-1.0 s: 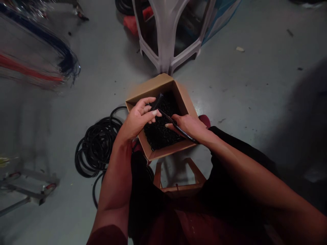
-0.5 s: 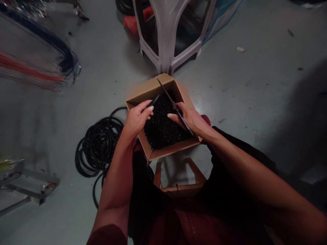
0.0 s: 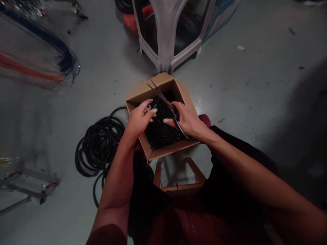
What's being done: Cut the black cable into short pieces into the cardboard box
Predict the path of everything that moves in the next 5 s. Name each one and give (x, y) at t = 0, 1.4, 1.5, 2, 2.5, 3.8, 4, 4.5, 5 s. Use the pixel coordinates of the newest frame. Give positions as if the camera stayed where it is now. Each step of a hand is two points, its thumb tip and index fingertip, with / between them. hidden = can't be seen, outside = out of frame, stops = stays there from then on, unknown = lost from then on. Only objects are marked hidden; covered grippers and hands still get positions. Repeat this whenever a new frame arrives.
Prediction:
large black-handled scissors: (170, 107) (170, 109) (170, 109) (171, 109) (170, 110) (173, 106) (169, 113) stops
long black cable: (154, 105) (151, 102) (152, 102) (153, 103) (152, 104) (151, 100) (146, 100) (151, 104) (152, 105)
left hand: (156, 110)/(155, 101) (151, 108)/(153, 102) (151, 108)/(153, 102) (153, 110)/(155, 104) (151, 110)/(155, 104) (151, 108)/(151, 98) (147, 106)/(148, 98) (153, 110)/(154, 104) (154, 111)/(155, 105)
right hand: (166, 120)/(168, 107) (165, 120)/(166, 116) (165, 119)/(167, 117) (166, 117)/(171, 119) (166, 118)/(172, 119) (167, 116)/(169, 112) (164, 125)/(167, 117) (163, 127)/(165, 118) (167, 123)/(167, 119)

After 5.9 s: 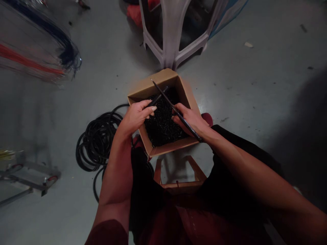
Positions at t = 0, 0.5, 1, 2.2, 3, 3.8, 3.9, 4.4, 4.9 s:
left hand: (156, 107)/(158, 109) (156, 113)/(156, 116) (160, 107)/(160, 115) (158, 108)/(159, 113) (154, 105)/(156, 110) (156, 107)/(158, 113) (156, 107)/(157, 113) (158, 107)/(157, 112) (155, 106)/(154, 112)

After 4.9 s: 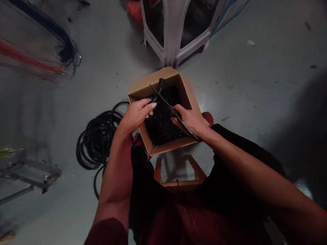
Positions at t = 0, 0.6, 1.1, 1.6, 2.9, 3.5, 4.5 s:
left hand: (156, 104)/(155, 111) (155, 101)/(154, 109) (157, 106)/(159, 105) (155, 103)/(157, 105) (155, 106)/(157, 107) (152, 102)/(155, 105) (156, 105)/(159, 109)

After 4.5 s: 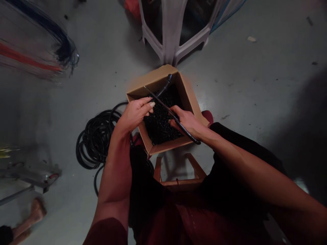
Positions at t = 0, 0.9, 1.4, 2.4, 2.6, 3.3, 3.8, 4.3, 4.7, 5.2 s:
large black-handled scissors: (170, 110) (169, 110) (176, 102) (173, 106) (173, 108) (171, 110) (171, 109) (171, 111) stops
left hand: (154, 104)/(157, 107) (153, 103)/(156, 104) (153, 100)/(155, 99) (156, 101)/(159, 102) (153, 96)/(157, 98) (156, 100)/(156, 108) (157, 105)/(156, 115) (157, 105)/(155, 115) stops
right hand: (171, 121)/(172, 119) (172, 122)/(172, 118) (173, 114)/(173, 109) (172, 118)/(171, 113) (172, 119)/(170, 113) (171, 121)/(171, 116) (169, 122)/(171, 114) (170, 120)/(172, 117) (171, 120)/(172, 117) (173, 122)/(172, 119)

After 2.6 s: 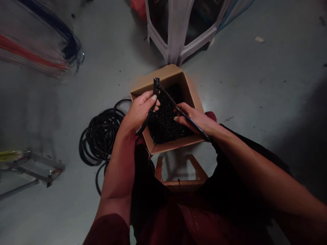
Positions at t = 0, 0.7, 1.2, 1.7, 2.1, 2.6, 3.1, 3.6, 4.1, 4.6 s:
large black-handled scissors: (178, 108) (176, 110) (175, 109) (175, 110) (174, 111) (174, 112) (175, 117) (188, 98) (182, 102) (177, 108)
long black cable: (155, 95) (157, 98) (159, 100) (160, 100) (160, 100) (158, 103) (159, 105) (154, 97) (154, 92) (155, 94)
left hand: (158, 95)/(161, 97) (161, 99)/(160, 108) (162, 104)/(160, 115) (162, 105)/(159, 114) (161, 105)/(158, 114) (160, 106)/(157, 115) (160, 109)/(157, 117) (157, 102)/(162, 100) (158, 96)/(158, 86) (160, 96)/(155, 90)
right hand: (176, 118)/(174, 113) (175, 121)/(175, 115) (173, 122)/(175, 114) (174, 119)/(176, 116) (176, 120)/(176, 117) (177, 122)/(176, 119) (176, 124)/(176, 123) (183, 108)/(183, 108) (177, 112)/(178, 107) (173, 119)/(175, 113)

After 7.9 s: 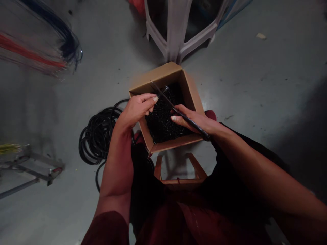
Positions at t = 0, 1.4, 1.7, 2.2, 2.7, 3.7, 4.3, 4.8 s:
long black cable: (159, 95) (158, 96) (159, 96) (159, 96) (158, 97) (156, 99) (149, 91) (154, 96)
left hand: (160, 98)/(161, 101) (158, 98)/(160, 102) (158, 98)/(160, 102) (158, 99)/(160, 102) (158, 99)/(157, 107) (155, 102)/(156, 106) (151, 96)/(153, 92) (156, 100)/(156, 96)
right hand: (172, 119)/(171, 114) (171, 118)/(171, 115) (171, 119)/(172, 114) (171, 117)/(173, 116) (175, 119)/(174, 117) (176, 119)/(177, 120) (171, 119)/(173, 115) (170, 119)/(172, 117)

